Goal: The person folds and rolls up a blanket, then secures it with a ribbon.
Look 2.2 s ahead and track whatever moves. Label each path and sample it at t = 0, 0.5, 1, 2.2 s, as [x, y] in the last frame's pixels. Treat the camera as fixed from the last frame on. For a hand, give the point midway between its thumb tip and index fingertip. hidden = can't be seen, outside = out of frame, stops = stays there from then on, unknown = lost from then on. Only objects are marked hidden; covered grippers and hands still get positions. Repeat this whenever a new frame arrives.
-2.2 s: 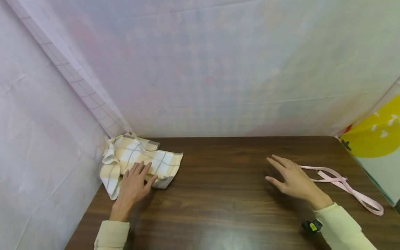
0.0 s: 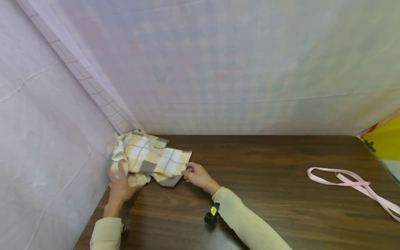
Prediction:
cream and gray plaid blanket: [148, 158] [148, 158] [155, 161] [180, 171]
left hand: [138, 172] [140, 173] [133, 170] [140, 161]
right hand: [189, 168] [188, 165] [204, 160] [239, 174]

